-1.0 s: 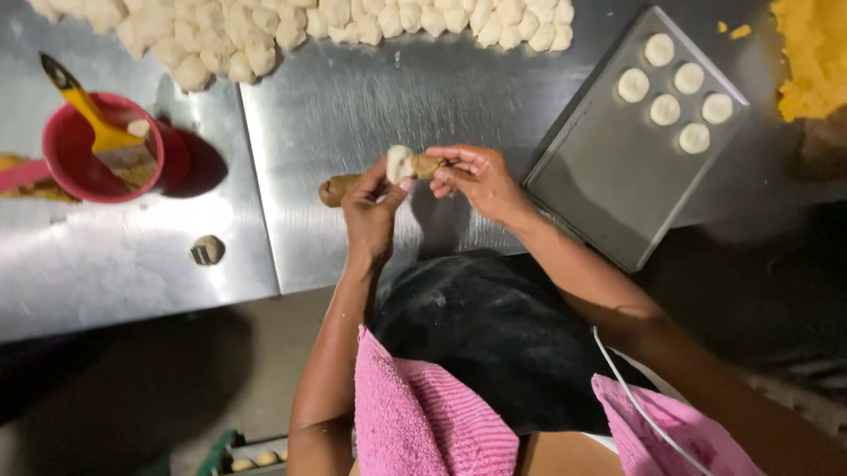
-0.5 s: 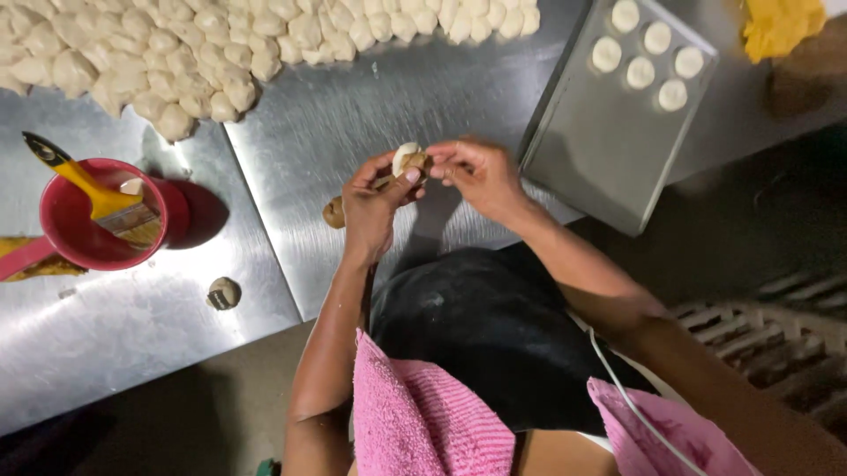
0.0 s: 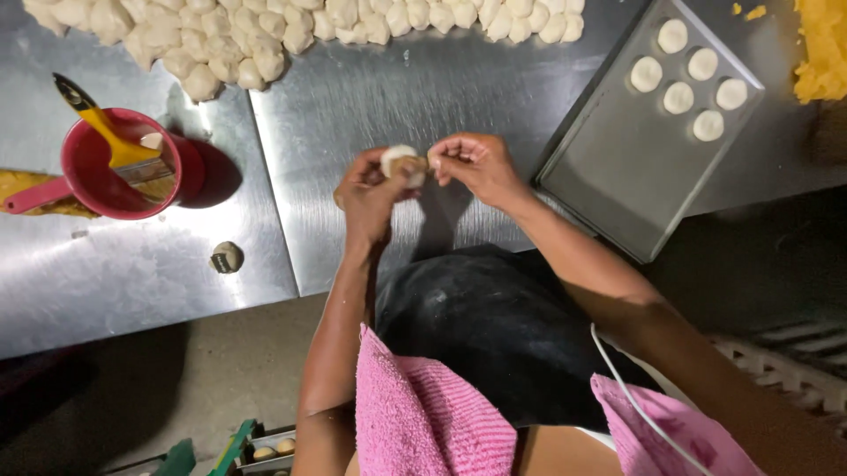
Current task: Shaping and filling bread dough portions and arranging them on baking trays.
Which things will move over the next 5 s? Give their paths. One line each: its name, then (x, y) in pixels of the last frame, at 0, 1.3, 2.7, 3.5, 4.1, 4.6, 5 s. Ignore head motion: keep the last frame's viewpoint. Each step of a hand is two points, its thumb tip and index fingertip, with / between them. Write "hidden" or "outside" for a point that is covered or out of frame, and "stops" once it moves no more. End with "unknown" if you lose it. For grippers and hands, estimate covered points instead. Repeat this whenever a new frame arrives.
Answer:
white dough portion: (400, 161) (554, 138) (505, 160) (575, 150) (625, 106) stops
white dough portion: hidden hidden (410, 184) (413, 180) (484, 181) (440, 245) (412, 253)
left hand: (406, 165)/(398, 151) (556, 125)/(570, 108) (400, 180)/(394, 175) (413, 185)/(408, 168) (480, 181)/(471, 167) (444, 248)/(433, 240) (409, 257)/(399, 249)
right hand: (435, 165)/(430, 158) (575, 137)/(574, 123) (500, 117)/(511, 94) (583, 151)/(586, 137) (618, 116)/(637, 91) (451, 172)/(447, 153) (445, 162)/(448, 159)

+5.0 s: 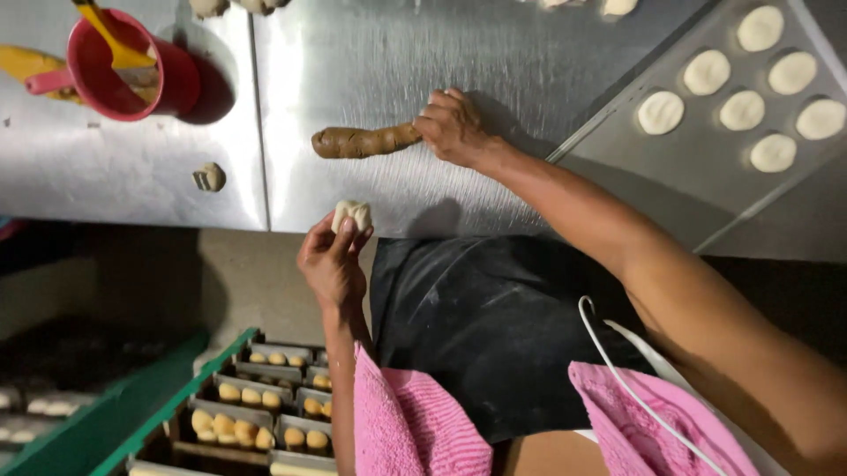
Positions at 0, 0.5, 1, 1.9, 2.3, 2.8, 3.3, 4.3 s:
white dough portion: (351, 217) (393, 133) (387, 145) (536, 150) (521, 157) (506, 143) (493, 144) (716, 141)
white dough portion: (618, 5) (618, 5) (618, 5) (618, 5) (629, 4) (403, 128) (329, 167) (445, 173)
small piece of brown filling: hidden (410, 144) (388, 146) hidden hidden hidden hidden hidden
left hand: (344, 220)/(340, 210) (389, 149)/(392, 126) (383, 142)/(390, 129) (551, 68)/(584, 41) (622, 26)/(632, 20) (405, 127)/(398, 121) (330, 165)/(324, 168) (457, 171)/(446, 168)
right hand: (426, 132)/(427, 129) (423, 151)/(419, 129) (399, 156)/(387, 123) (538, 160)/(539, 142) (519, 163)/(522, 156) (507, 138)/(509, 139) (480, 104)/(508, 62) (698, 156)/(727, 136)

